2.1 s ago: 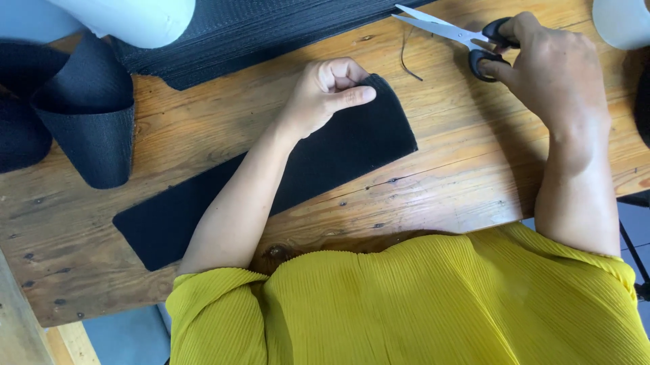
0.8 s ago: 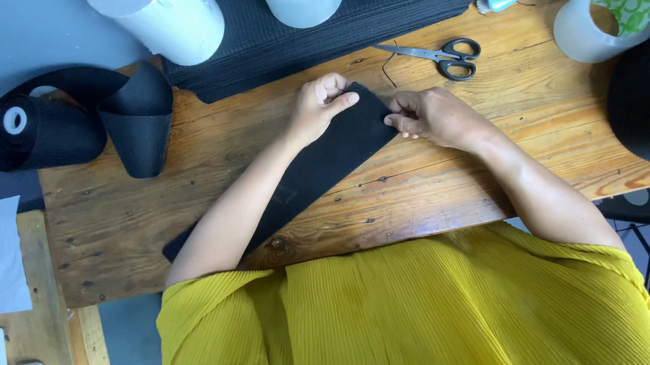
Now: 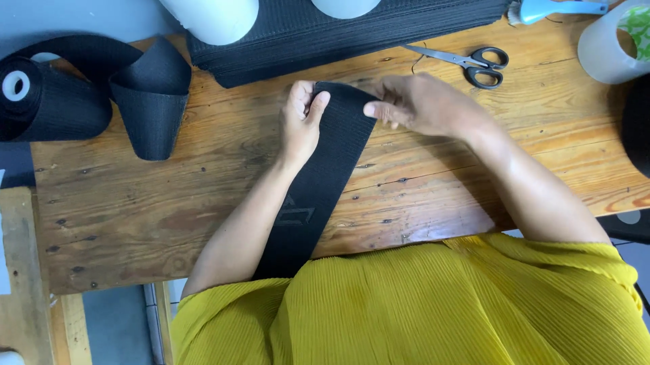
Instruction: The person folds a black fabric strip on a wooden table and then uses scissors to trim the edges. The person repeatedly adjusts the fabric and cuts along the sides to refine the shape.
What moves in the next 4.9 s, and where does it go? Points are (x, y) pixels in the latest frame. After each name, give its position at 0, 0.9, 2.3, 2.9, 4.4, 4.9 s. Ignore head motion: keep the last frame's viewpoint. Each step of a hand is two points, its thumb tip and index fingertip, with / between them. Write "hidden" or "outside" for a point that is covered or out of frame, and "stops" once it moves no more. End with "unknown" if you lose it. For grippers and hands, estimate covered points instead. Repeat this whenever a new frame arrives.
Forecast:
left hand: (322, 93)/(321, 94) (327, 84)/(329, 75) (368, 90)/(368, 75) (357, 91)/(336, 43) (353, 100)/(349, 90) (350, 97)/(347, 91)
right hand: (366, 110)/(377, 113) (368, 109)/(377, 129) (366, 109)/(377, 126) (367, 105)/(378, 124) (489, 80)/(494, 55) (486, 99)/(482, 83)

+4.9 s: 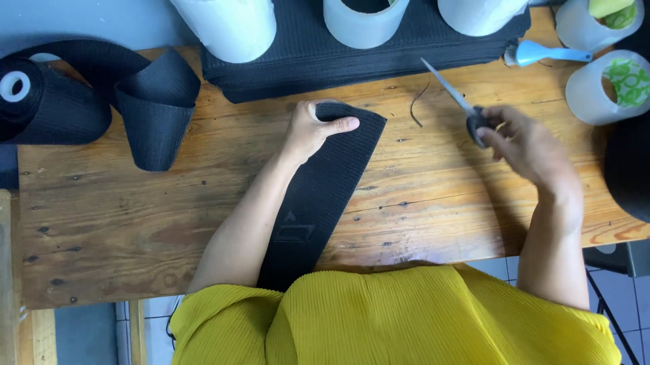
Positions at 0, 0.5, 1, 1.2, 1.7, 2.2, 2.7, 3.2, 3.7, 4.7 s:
black-handled scissors: (465, 106) (407, 146) (397, 151) (395, 152) (394, 148) (394, 146) (392, 147) (392, 148) (397, 142) (389, 151)
right hand: (483, 134)/(479, 118) (402, 171)/(409, 170) (394, 176)/(408, 168) (394, 178)/(412, 169) (389, 173)/(409, 167) (388, 173)/(409, 166) (386, 173)/(404, 169) (385, 174)/(404, 170) (390, 169)/(404, 169) (386, 177)/(402, 168)

